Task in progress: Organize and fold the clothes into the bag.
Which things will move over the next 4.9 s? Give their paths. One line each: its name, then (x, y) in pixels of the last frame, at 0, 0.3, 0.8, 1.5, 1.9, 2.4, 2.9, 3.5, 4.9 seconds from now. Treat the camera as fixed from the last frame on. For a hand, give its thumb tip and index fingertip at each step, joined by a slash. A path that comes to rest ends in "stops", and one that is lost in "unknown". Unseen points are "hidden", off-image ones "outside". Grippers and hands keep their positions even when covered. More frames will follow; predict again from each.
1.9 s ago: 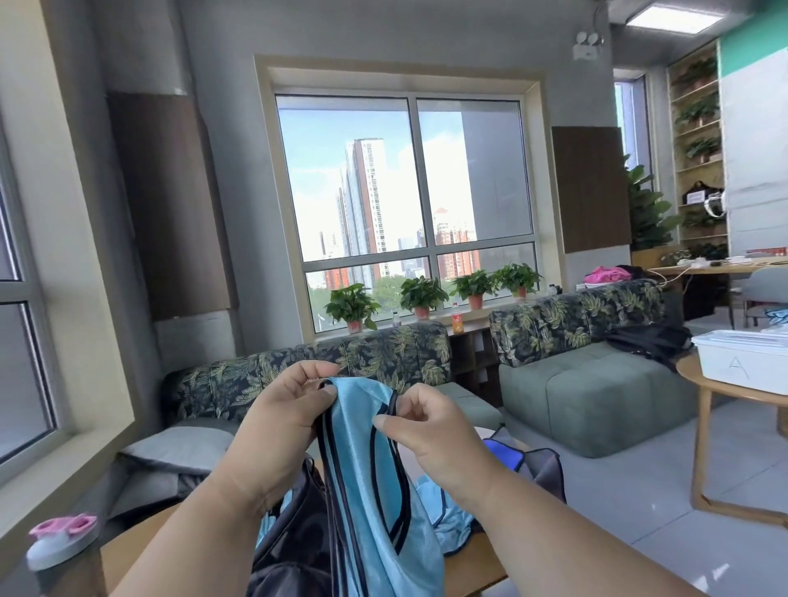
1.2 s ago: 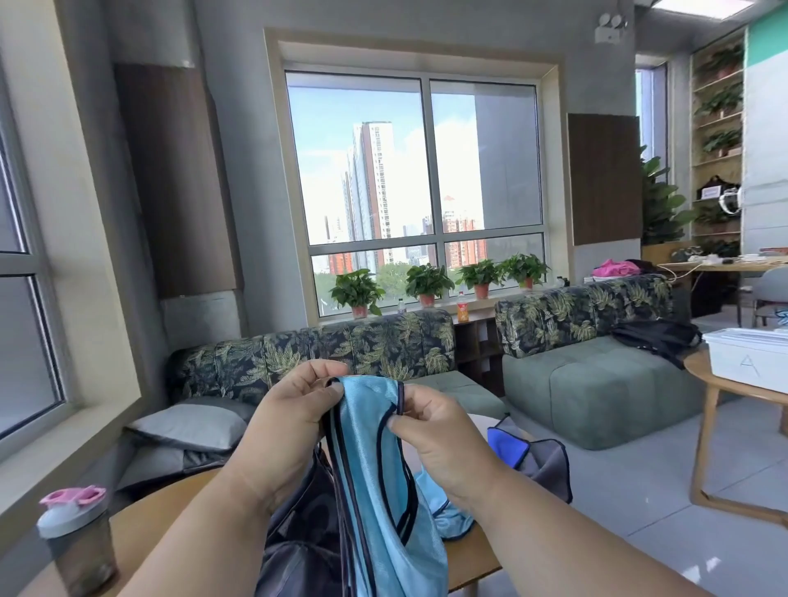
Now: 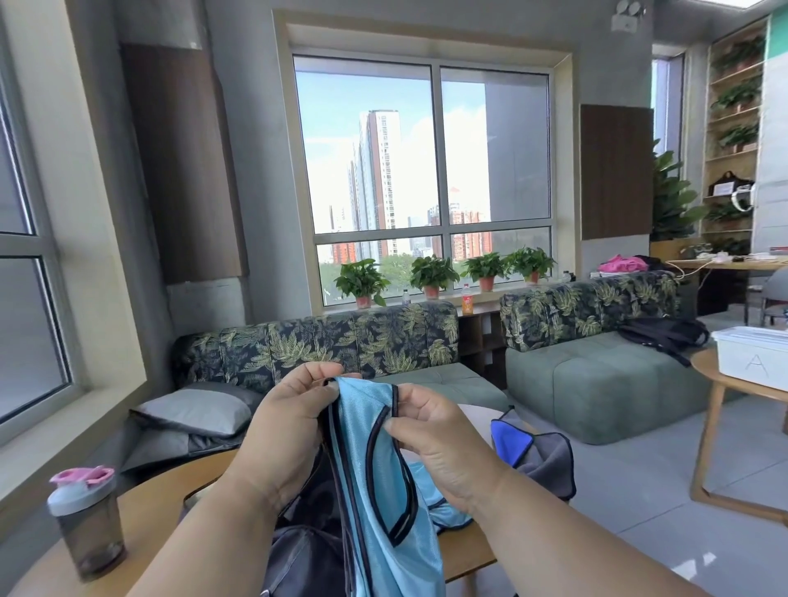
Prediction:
light blue sports vest with black trim: (383, 492) (383, 493) (393, 484) (395, 481) (395, 485) (400, 491) (403, 492) (407, 487) (369, 478)
left hand: (339, 385)/(345, 374) (347, 388)/(347, 375) (343, 394)/(345, 378) (347, 416)/(367, 412) (347, 412)/(356, 405) (354, 430)/(367, 432) (343, 417)/(351, 407) (363, 465)/(363, 403) (325, 354)/(321, 352)
right hand: (384, 427)/(371, 403) (376, 426)/(371, 403) (380, 406)/(382, 380) (382, 390)/(375, 381) (391, 379)/(367, 404) (399, 389)/(383, 412) (399, 399)/(380, 406) (406, 392)/(387, 399) (370, 455)/(367, 442)

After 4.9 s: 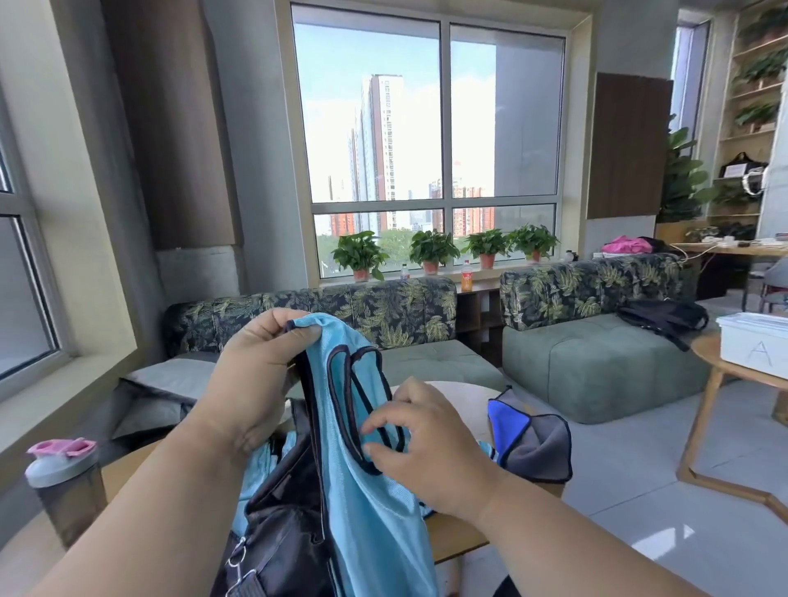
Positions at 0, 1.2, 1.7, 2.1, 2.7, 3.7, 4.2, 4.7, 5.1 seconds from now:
light blue sports vest with black trim: (363, 468) (385, 458) (387, 469) (382, 491) (399, 484) (399, 496) (406, 494) (407, 496) (390, 498)
left hand: (316, 331)/(312, 329) (275, 359)/(272, 339) (287, 357)/(300, 355) (308, 399)/(330, 414) (338, 436)/(398, 459) (361, 421)/(362, 414) (349, 418)/(352, 409) (352, 445)/(348, 414) (333, 432)/(337, 414)
right hand: (365, 441)/(362, 427) (414, 394)/(438, 404) (403, 435)/(401, 404) (383, 414)/(370, 404) (394, 406)/(386, 412) (413, 460)/(399, 467) (419, 442)/(407, 439) (422, 434)/(410, 435) (424, 427)/(399, 428)

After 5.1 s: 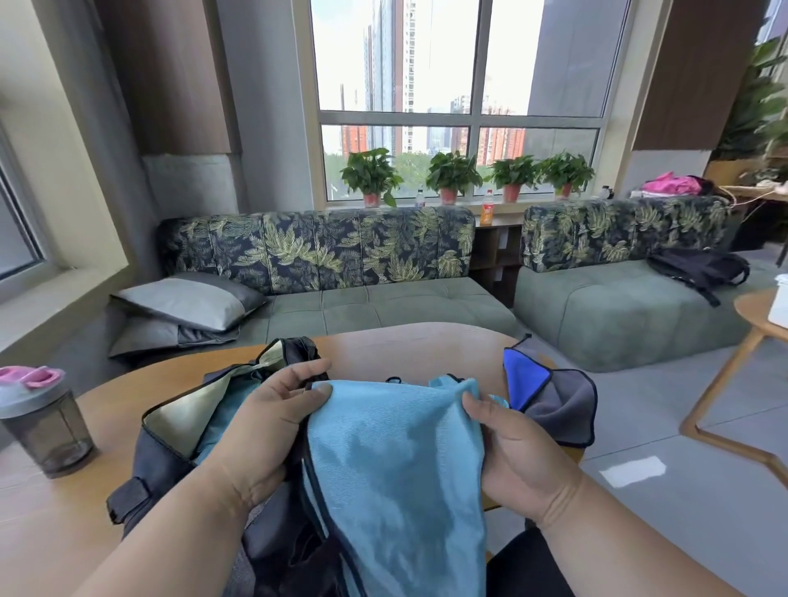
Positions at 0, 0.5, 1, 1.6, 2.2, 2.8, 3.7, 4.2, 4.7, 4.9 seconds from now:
light blue sports vest with black trim: (396, 480) (381, 465) (404, 463) (416, 471) (396, 466) (421, 475) (423, 453) (410, 278) (405, 453) (413, 468)
left hand: (329, 391)/(335, 369) (325, 367)/(344, 351) (325, 388)/(393, 448) (347, 404)/(372, 395) (331, 413)/(345, 406) (344, 418)/(348, 377) (363, 389)/(341, 385) (347, 244)/(350, 241) (331, 530)/(337, 518) (340, 543)/(343, 539)
right hand: (448, 403)/(413, 395) (408, 445)/(378, 427) (428, 374)/(393, 380) (447, 385)/(416, 389) (443, 410)/(435, 385) (475, 366)/(453, 358) (470, 373)/(504, 378) (468, 263)/(478, 278) (458, 518)/(481, 526) (479, 527)/(491, 534)

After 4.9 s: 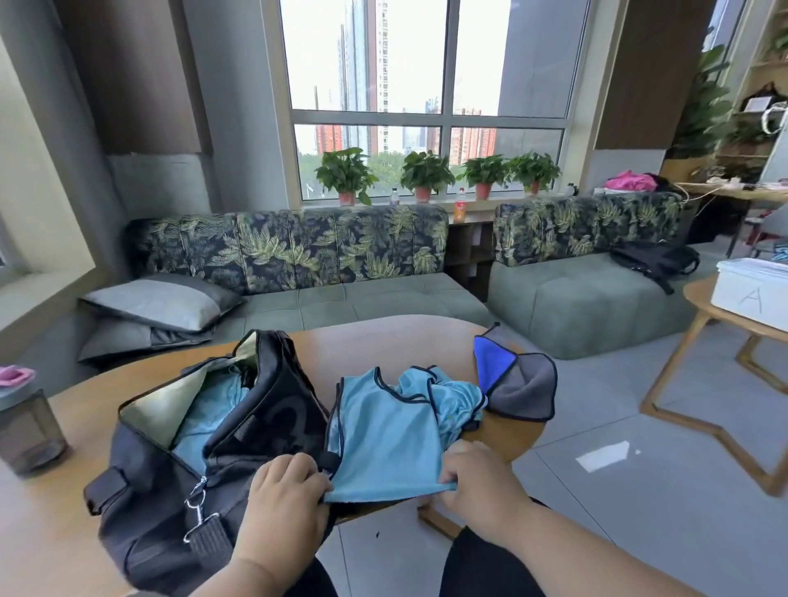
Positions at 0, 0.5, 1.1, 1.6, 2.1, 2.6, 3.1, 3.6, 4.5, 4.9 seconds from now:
light blue sports vest with black trim: (385, 443) (394, 429) (397, 407) (389, 411) (396, 398) (389, 416) (391, 432) (393, 434) (410, 421) (426, 429)
crumpled light blue sports vest: (451, 402) (451, 402) (451, 402) (451, 402) (424, 373) (406, 348) (408, 339) stops
left hand: (318, 514)/(321, 512) (330, 448)/(336, 443) (362, 391)/(357, 372) (369, 460)/(365, 422) (361, 404)/(367, 412) (357, 415)/(365, 417) (363, 441)/(369, 447) (361, 430)/(362, 450) (415, 475)/(404, 477) (408, 409)/(398, 383)
right hand: (447, 492)/(457, 497) (449, 438)/(463, 443) (433, 389)/(444, 389) (423, 414)/(449, 423) (409, 437)/(432, 408) (441, 387)/(438, 376) (415, 437)/(428, 459) (410, 438)/(404, 488) (430, 414)/(426, 402) (431, 397)/(430, 379)

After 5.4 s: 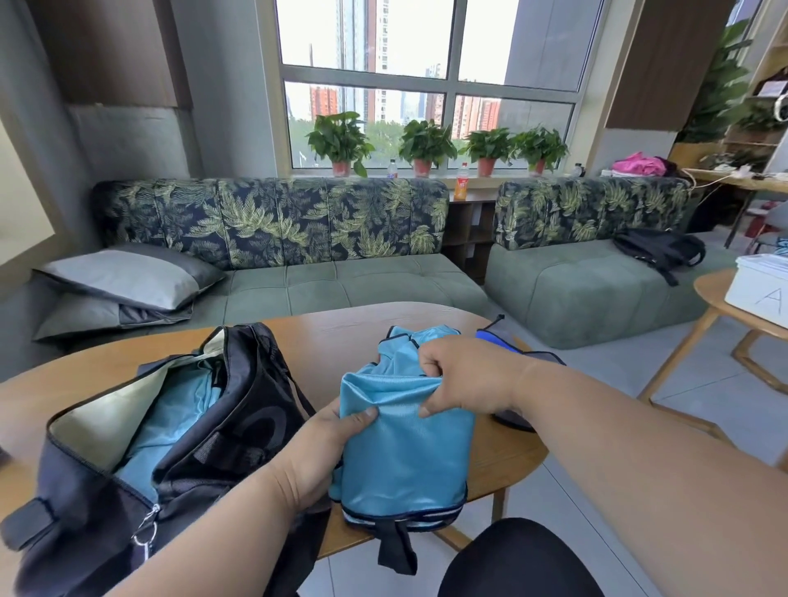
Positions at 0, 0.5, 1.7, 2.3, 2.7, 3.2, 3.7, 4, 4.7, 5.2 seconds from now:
light blue sports vest with black trim: (404, 449) (390, 441) (367, 416) (370, 414) (373, 412) (385, 360) (393, 479) (396, 491) (384, 481) (383, 484)
left hand: (374, 410)/(383, 398) (363, 386)/(373, 379) (354, 373)/(374, 380) (350, 370)/(367, 371) (365, 372)/(378, 373) (366, 342)/(375, 335) (354, 488)/(360, 498) (351, 471)/(365, 475) (327, 466)/(323, 434) (352, 463)/(334, 446)
right hand: (417, 416)/(441, 378) (401, 384)/(417, 364) (429, 419)/(413, 420) (435, 440)/(419, 407) (438, 373)/(431, 348) (424, 334)/(416, 326) (440, 505)/(415, 484) (446, 504)/(423, 479) (419, 463)/(423, 433) (407, 465)/(419, 452)

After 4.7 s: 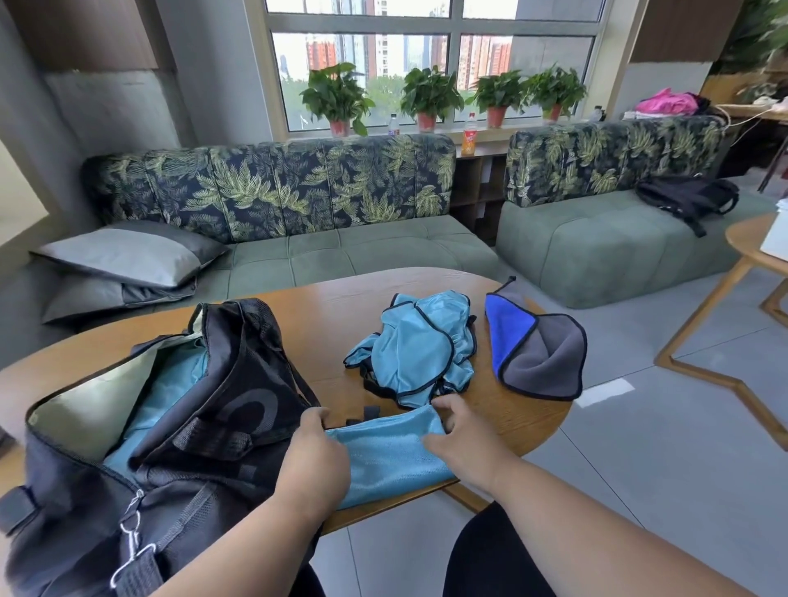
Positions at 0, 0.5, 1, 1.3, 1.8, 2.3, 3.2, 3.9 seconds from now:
light blue sports vest with black trim: (388, 455) (388, 459) (392, 474) (391, 477) (378, 466) (301, 465) (114, 452) (147, 419)
black duffel bag: (162, 446) (162, 446) (162, 446) (162, 446) (162, 446) (162, 446) (162, 446) (188, 464)
left hand: (328, 443)/(323, 410) (354, 439)/(336, 421) (385, 452)/(362, 461) (371, 457)/(354, 434) (352, 445)/(354, 384) (266, 429)/(281, 367) (114, 430)/(143, 409) (132, 417)/(158, 417)
right hand: (424, 437)/(428, 406) (411, 439)/(425, 424) (406, 447)/(426, 438) (409, 459)/(428, 441) (396, 460)/(391, 442) (308, 454)/(300, 436) (108, 403)/(145, 416) (193, 333)/(210, 338)

